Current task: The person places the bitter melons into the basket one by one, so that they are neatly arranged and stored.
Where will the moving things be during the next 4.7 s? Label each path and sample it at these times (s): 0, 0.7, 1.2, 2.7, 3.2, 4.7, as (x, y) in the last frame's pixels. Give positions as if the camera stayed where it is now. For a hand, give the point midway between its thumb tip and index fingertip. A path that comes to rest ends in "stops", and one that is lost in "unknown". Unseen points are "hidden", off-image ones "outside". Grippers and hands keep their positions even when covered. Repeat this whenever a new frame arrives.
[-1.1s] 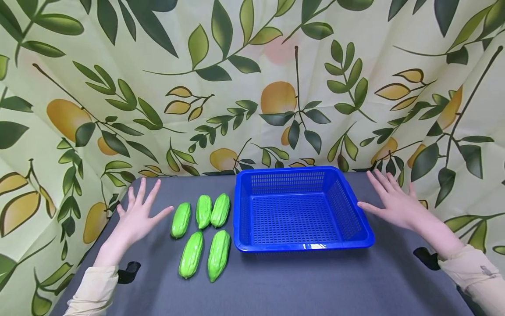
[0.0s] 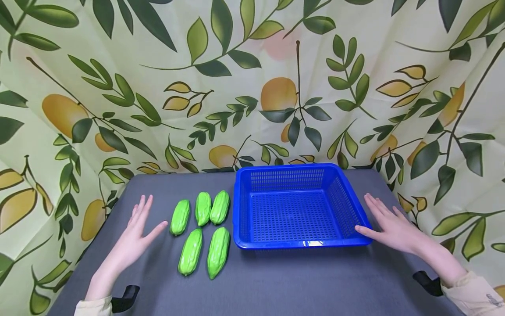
green bitter melon: (191, 252) (191, 252) (191, 252) (191, 252) (190, 252) (185, 236)
left hand: (158, 210) (159, 223) (170, 237) (187, 253) (190, 253) (186, 241)
right hand: (366, 211) (361, 219) stops

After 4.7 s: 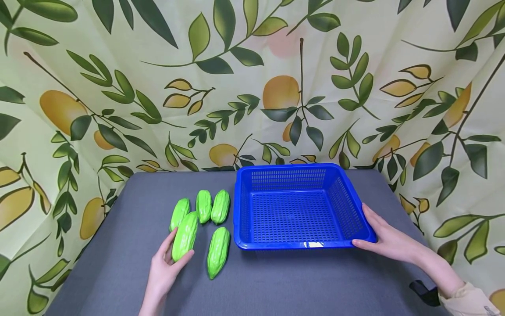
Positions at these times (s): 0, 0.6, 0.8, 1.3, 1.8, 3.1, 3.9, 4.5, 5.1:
green bitter melon: (185, 236) (199, 214) (202, 213) (209, 203) (220, 192) (250, 158) (263, 150) (269, 164) (266, 178)
left hand: (186, 241) (200, 219) (202, 217) (209, 209) (220, 196) (251, 160) (266, 150) (271, 165) (270, 178)

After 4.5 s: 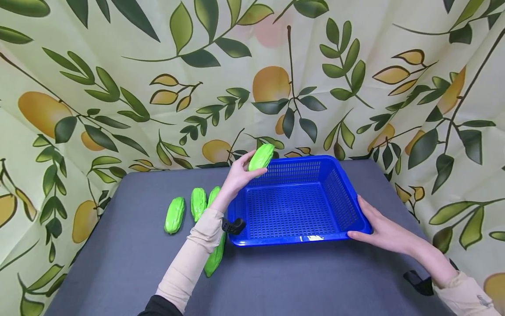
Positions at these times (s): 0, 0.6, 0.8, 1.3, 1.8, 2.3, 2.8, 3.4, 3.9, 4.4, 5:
green bitter melon: (260, 159) (259, 174) (257, 176) (259, 181) (257, 186) (257, 188) (257, 192) (258, 199) stops
left hand: (263, 160) (263, 174) (261, 176) (263, 181) (262, 187) (262, 188) (262, 191) (260, 203) (258, 201) (270, 179) (268, 176)

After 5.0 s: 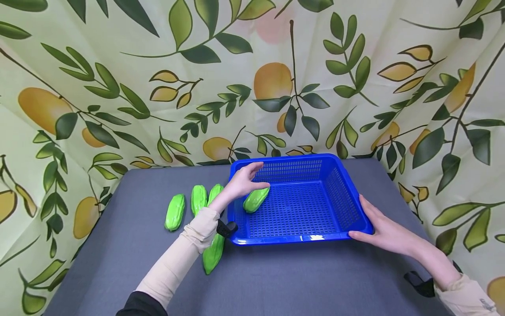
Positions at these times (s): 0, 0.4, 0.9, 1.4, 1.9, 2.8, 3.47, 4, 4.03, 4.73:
left hand: (269, 174) (265, 171) (254, 167) (244, 165) (225, 168) (199, 172) (177, 176) (177, 193) (176, 193) (176, 207)

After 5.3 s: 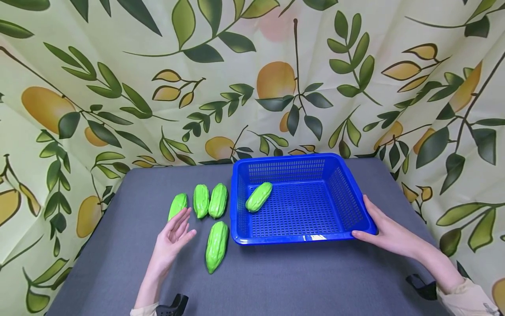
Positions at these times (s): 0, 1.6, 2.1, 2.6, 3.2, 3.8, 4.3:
left hand: (190, 222) (197, 243) (204, 246) (206, 247) (209, 247) (215, 245) (218, 241)

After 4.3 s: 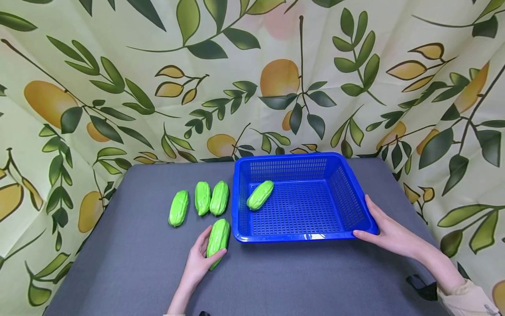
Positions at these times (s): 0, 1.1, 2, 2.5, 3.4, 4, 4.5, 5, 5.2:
green bitter melon: (218, 243) (216, 238) (206, 225) (210, 220) (214, 197) (237, 180) (251, 166) (262, 153) (264, 149)
left hand: (219, 239) (218, 238) (207, 224) (211, 219) (215, 197) (238, 179) (253, 165) (265, 151) (268, 146)

